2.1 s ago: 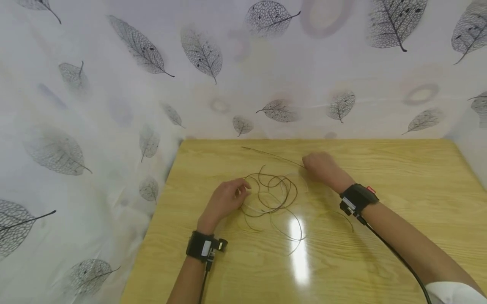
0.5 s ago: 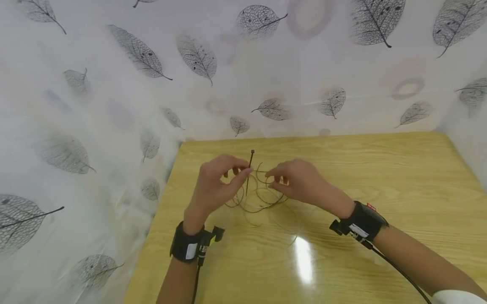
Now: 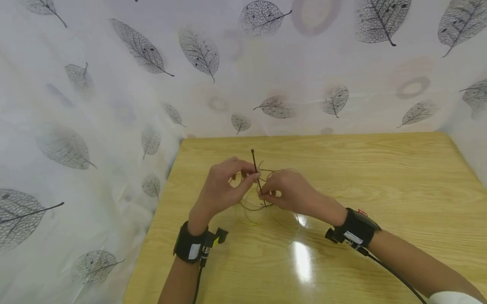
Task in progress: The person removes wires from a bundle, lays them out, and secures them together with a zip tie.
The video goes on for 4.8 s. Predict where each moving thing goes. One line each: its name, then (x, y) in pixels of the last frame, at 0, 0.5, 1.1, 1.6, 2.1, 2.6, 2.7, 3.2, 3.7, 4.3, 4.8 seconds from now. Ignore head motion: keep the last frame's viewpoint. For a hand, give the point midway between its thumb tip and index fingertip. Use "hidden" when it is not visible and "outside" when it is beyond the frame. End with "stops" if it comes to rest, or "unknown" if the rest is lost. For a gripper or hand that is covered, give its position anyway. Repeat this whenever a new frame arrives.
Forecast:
black zip tie: (260, 187) (261, 206) (267, 215) (262, 223) (262, 220) (263, 218) (262, 218) (258, 216) (262, 218) (262, 220) (263, 223)
left hand: (257, 177) (257, 188) (260, 196) (254, 194) (254, 194) (253, 191) (252, 191) (251, 193) (254, 193) stops
right hand: (260, 199) (262, 217) (269, 226) (265, 231) (265, 225) (267, 218) (269, 214) (264, 217) (272, 195) stops

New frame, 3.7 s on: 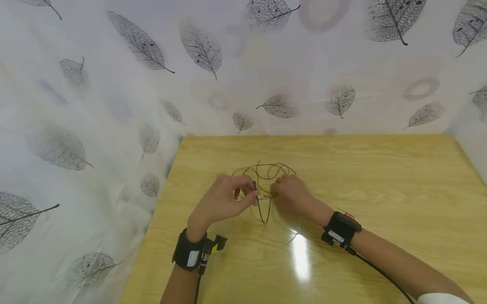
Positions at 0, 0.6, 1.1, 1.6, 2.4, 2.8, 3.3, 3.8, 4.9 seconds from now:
black zip tie: (264, 221) (265, 224) (266, 227) (270, 225) (266, 227) (266, 229) (266, 229) (269, 230) (269, 214)
right hand: (274, 197) (277, 198) (275, 197) (276, 200) (276, 197) (276, 199) (271, 208) stops

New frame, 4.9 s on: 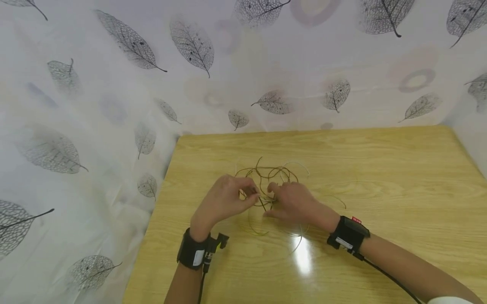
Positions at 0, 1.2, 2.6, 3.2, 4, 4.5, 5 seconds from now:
left hand: (258, 198) (264, 207) (265, 203) stops
right hand: (267, 204) (281, 182) (276, 193) (276, 188) (279, 177) (280, 176) (278, 173)

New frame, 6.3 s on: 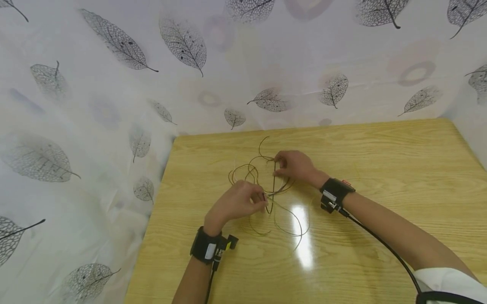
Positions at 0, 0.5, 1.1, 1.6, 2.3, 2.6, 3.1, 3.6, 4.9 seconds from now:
left hand: (266, 206) (266, 206) (266, 198) (271, 188) (273, 192) (271, 192) (269, 181) (270, 183) unknown
right hand: (274, 168) (275, 169) (269, 166) (268, 178) (268, 182) stops

